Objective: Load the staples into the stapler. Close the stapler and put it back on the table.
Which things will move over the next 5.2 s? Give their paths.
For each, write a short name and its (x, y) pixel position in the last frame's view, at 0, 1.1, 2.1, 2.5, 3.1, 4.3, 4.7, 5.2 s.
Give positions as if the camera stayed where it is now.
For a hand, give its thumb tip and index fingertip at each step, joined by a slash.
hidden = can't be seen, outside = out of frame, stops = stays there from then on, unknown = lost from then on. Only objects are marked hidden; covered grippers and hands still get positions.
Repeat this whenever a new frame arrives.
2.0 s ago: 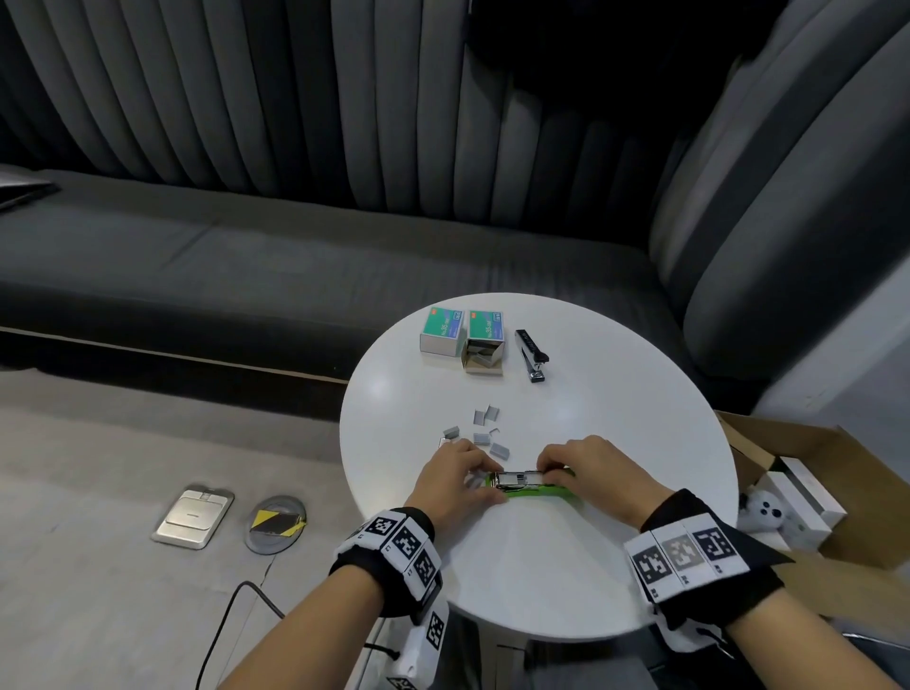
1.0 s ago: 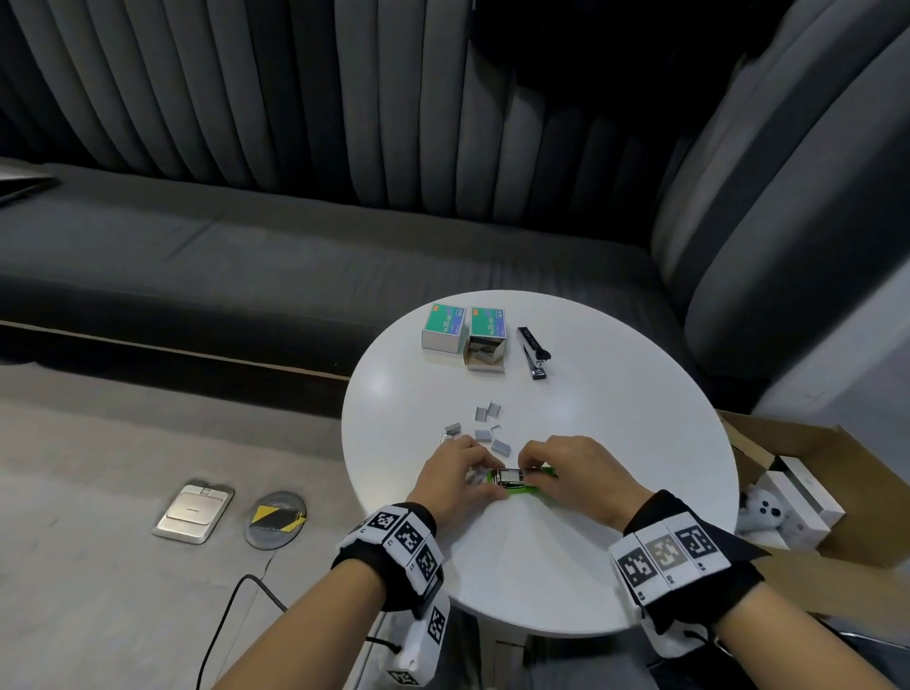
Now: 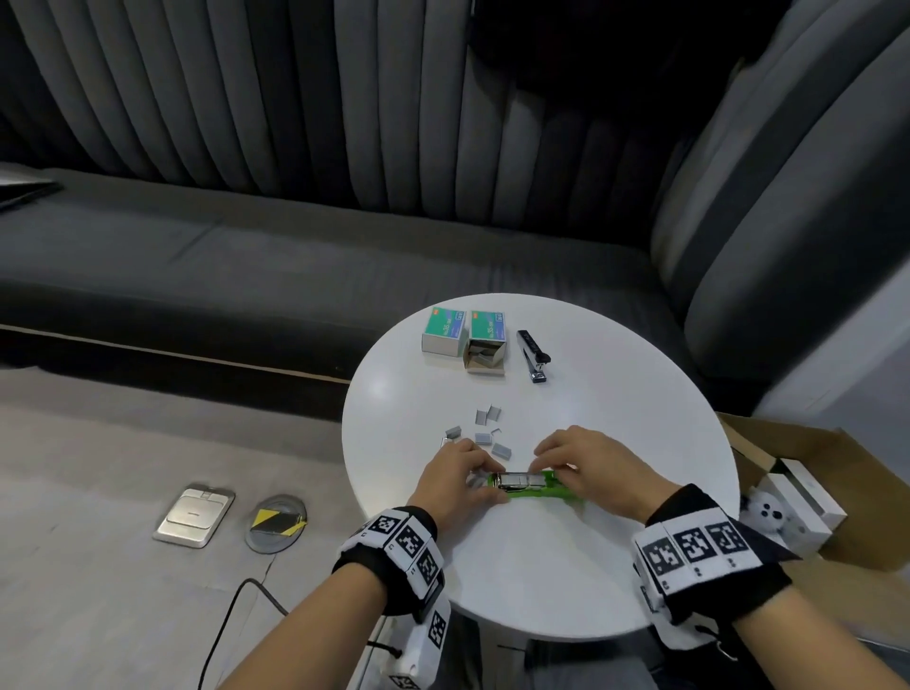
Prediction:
right hand: (552, 458)/(526, 465) (548, 477)/(508, 471) (560, 466)/(524, 463) (554, 474)/(511, 461) (573, 505)/(563, 451) (530, 470)/(520, 444) (502, 482)/(492, 451) (515, 485)/(507, 465)

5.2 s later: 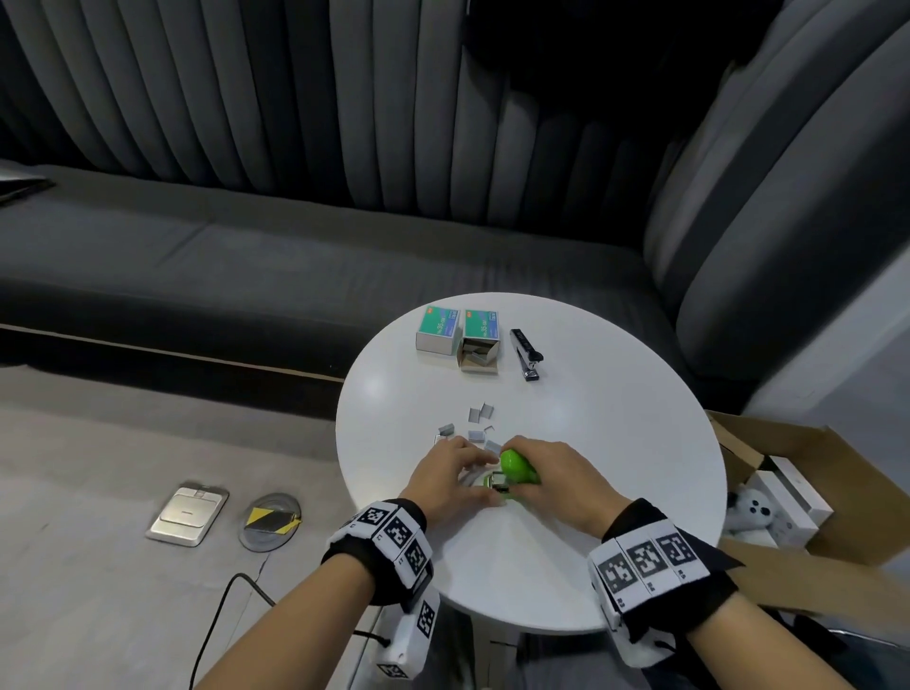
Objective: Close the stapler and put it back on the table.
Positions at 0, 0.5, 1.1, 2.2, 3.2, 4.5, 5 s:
green stapler: (510, 472) (540, 443) (554, 467) (557, 433) (535, 420) (539, 429) (541, 408)
left hand: (504, 492)/(499, 455) (525, 441)/(529, 432) (523, 435)/(558, 442) (562, 464)/(559, 438) (532, 424)/(550, 413) (535, 430)/(534, 388) (550, 407)/(535, 365)
right hand: (507, 482)/(499, 462) (525, 455)/(540, 437) (556, 498)/(521, 459) (531, 462)/(553, 435) (544, 444)/(560, 383) (541, 424)/(543, 398) (549, 410)/(549, 385)

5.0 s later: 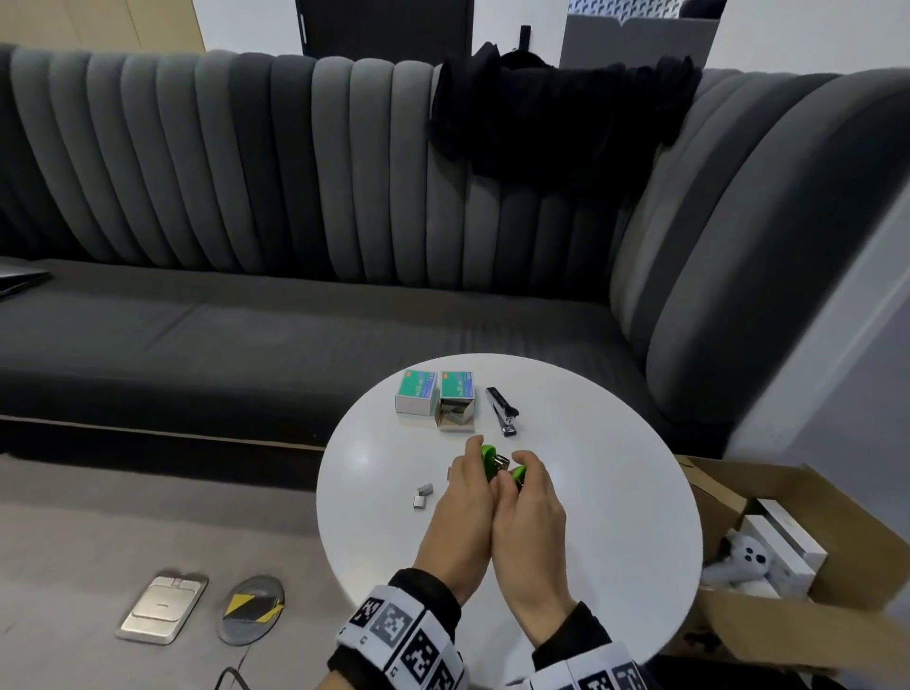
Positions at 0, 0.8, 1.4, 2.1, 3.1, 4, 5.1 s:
green stapler: (499, 465) (481, 469) (493, 461) (490, 454) (502, 458) (509, 439) (515, 443)
left hand: (505, 464)/(491, 424) (506, 449)/(474, 429) (513, 450)/(487, 453) (513, 445)/(484, 446) (524, 465)/(524, 435) (543, 461)/(513, 410) (514, 415)/(541, 437)
right hand: (506, 467)/(507, 442) (509, 433)/(492, 462) (526, 432)/(505, 451) (529, 430)/(513, 443) (541, 425)/(504, 433) (507, 466)/(501, 428) (495, 465)/(526, 469)

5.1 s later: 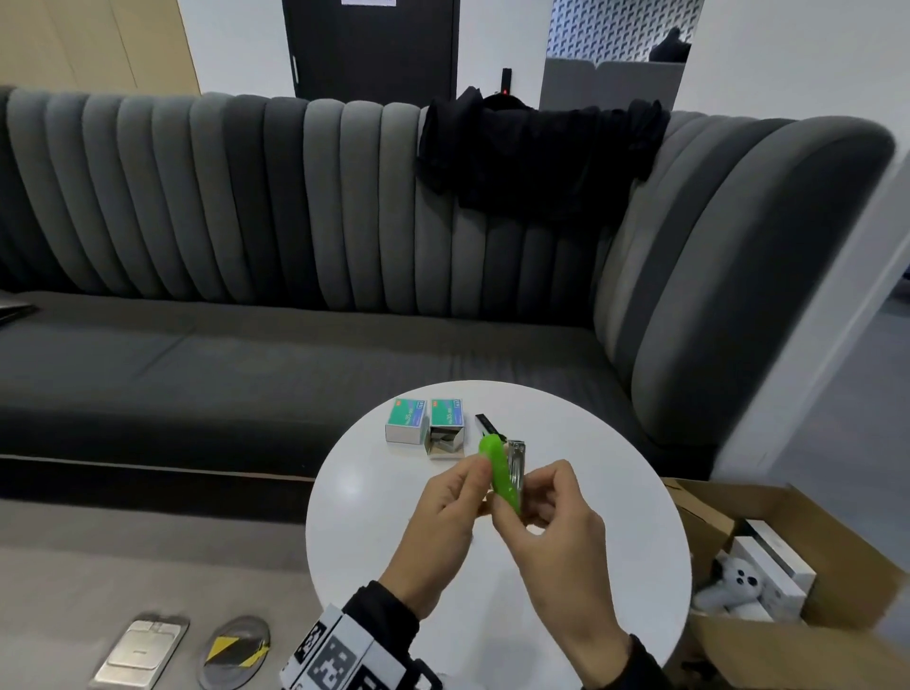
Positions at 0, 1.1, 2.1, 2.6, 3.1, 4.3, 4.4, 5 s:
green stapler: (502, 472) (484, 513) (471, 516) (474, 485) (490, 479) (494, 513) (492, 512) (486, 520)
left hand: (500, 445)/(527, 466) (486, 470)/(487, 433) (458, 481)/(468, 474) (461, 472)/(455, 421) (480, 480)/(478, 419) (488, 495)/(502, 466) (478, 489)/(495, 471) (482, 509)/(501, 485)
right hand: (484, 495)/(513, 498) (483, 480)/(468, 459) (477, 501)/(465, 482) (495, 510)/(491, 484) (502, 480)/(484, 473) (473, 546)/(468, 468) (460, 541)/(469, 463) (456, 532)/(454, 490)

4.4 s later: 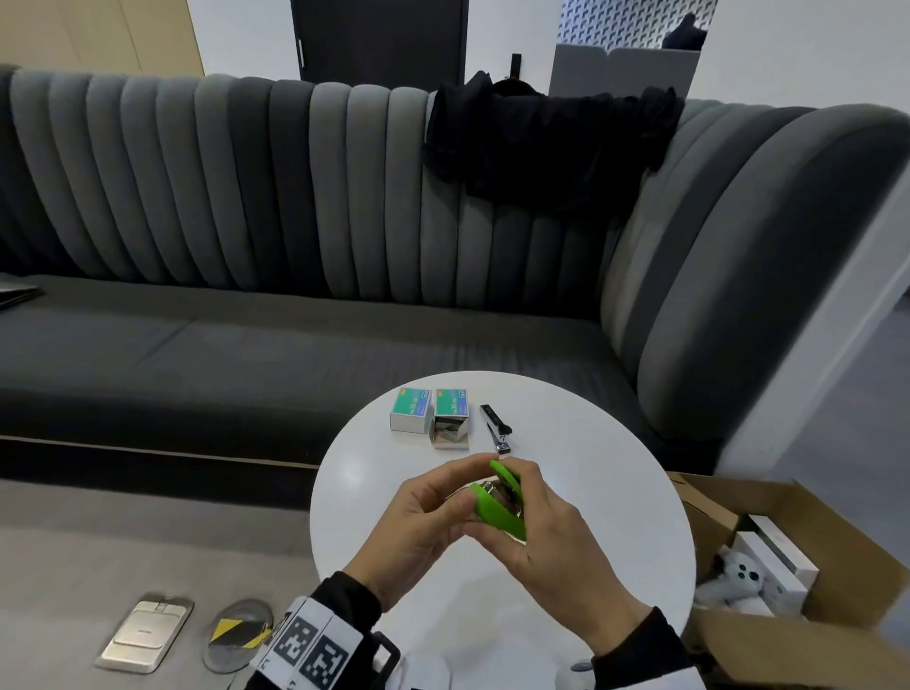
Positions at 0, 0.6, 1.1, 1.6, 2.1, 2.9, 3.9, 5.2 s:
green stapler: (499, 502) (492, 510) (494, 501) (490, 499) (492, 504) (483, 492) (485, 491) (505, 507)
left hand: (485, 479)/(502, 461) (489, 499)/(508, 475) (490, 492)/(505, 465) (481, 475)/(494, 457) (483, 471)/(504, 464) (484, 488)/(500, 465) (486, 481)/(497, 472) (487, 499)/(500, 495)
right hand: (467, 531)/(476, 452) (462, 521)/(460, 480) (464, 505)/(464, 472) (481, 492)/(483, 486) (482, 490)/(489, 499) (462, 507)/(459, 472) (466, 506)/(457, 491) (498, 495)/(493, 486)

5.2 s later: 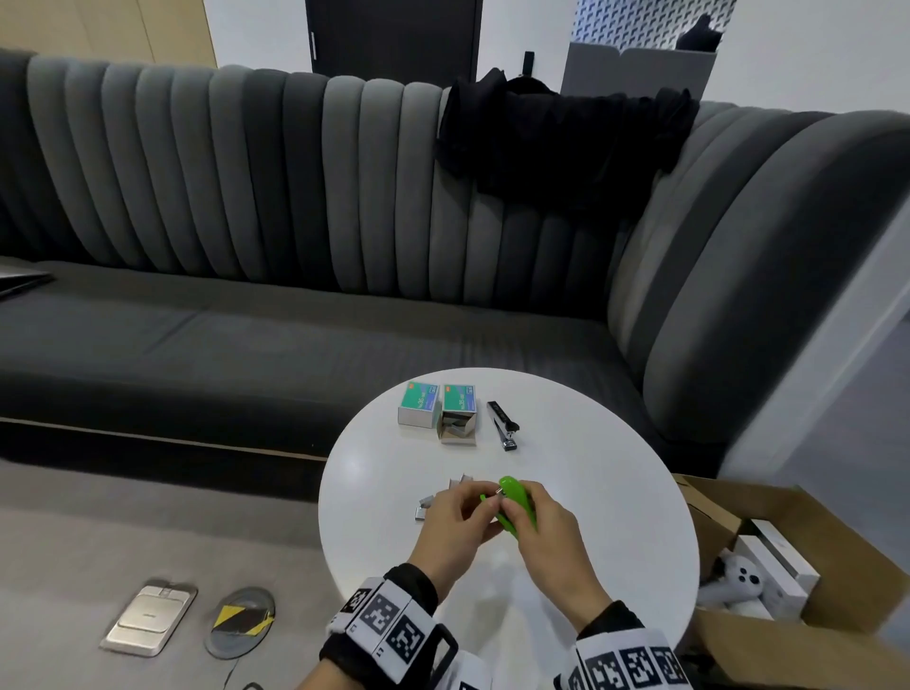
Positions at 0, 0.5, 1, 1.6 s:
green stapler: (513, 502) (508, 498) (563, 497) (552, 431)
left hand: (495, 494)/(508, 491) (492, 493)/(503, 483) (502, 551)/(510, 511) (513, 601)/(516, 518)
right hand: (506, 490)/(501, 481) (501, 493)/(498, 473) (565, 510)/(566, 488) (546, 438)/(558, 424)

